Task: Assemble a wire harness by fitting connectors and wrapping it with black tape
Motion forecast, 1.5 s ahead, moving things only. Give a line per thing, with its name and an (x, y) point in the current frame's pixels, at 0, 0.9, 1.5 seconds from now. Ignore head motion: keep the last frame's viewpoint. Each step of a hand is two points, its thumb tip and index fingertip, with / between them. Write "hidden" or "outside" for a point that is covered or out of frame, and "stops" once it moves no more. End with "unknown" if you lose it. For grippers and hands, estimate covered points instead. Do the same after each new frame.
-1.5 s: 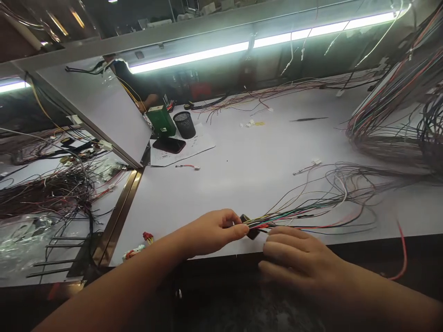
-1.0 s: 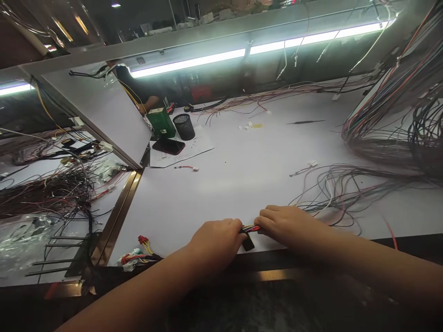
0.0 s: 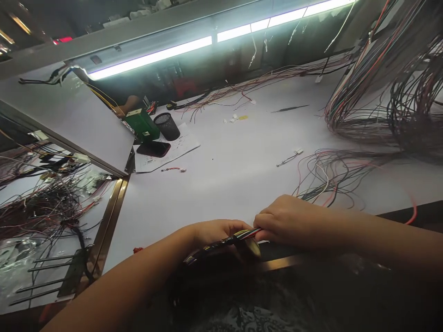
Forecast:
roll of black tape: (251, 247) (249, 224) (258, 244)
multicolored wire harness with connectors: (247, 233) (245, 207) (256, 227)
left hand: (247, 259)/(258, 243) (265, 291)/(289, 273) (253, 238)/(259, 238)
right hand: (257, 238)/(269, 232) (248, 207)/(261, 219) (262, 226)/(282, 233)

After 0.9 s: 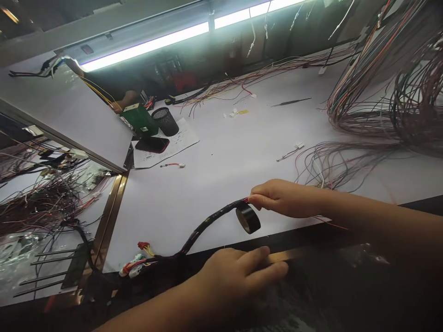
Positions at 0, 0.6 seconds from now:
roll of black tape: (248, 219) (256, 238)
multicolored wire harness with connectors: (244, 202) (254, 221)
left hand: (263, 283)/(287, 265) (251, 232)/(257, 232)
right hand: (246, 202)/(260, 213) (260, 221)/(280, 227)

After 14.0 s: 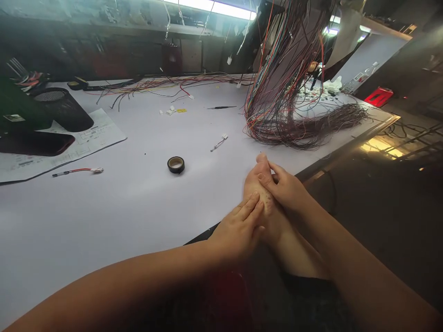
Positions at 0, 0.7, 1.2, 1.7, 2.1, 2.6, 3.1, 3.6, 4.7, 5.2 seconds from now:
left hand: (262, 230)/(264, 206) (257, 227)/(266, 228) (257, 225)/(262, 229) (260, 220)/(267, 221) (257, 214)/(258, 217) (256, 203)/(258, 199) (260, 214)/(268, 216) (258, 197)/(257, 195) (250, 205)/(255, 195) (254, 219)/(265, 210)

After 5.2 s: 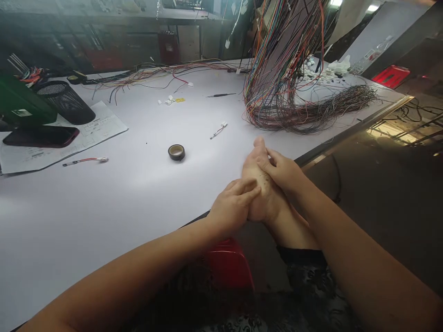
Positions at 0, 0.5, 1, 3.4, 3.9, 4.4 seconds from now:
left hand: (251, 198)/(262, 190) (267, 224)/(266, 195) (275, 209)/(267, 179) (264, 181)/(257, 183) stops
right hand: (259, 160)/(259, 151) (267, 161)/(259, 161) (269, 166)/(260, 163) unknown

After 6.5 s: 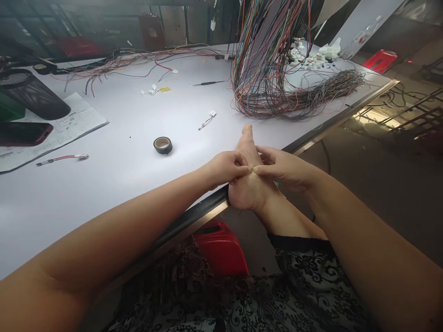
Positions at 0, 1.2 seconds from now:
left hand: (250, 172)/(246, 173) (250, 194)/(260, 180)

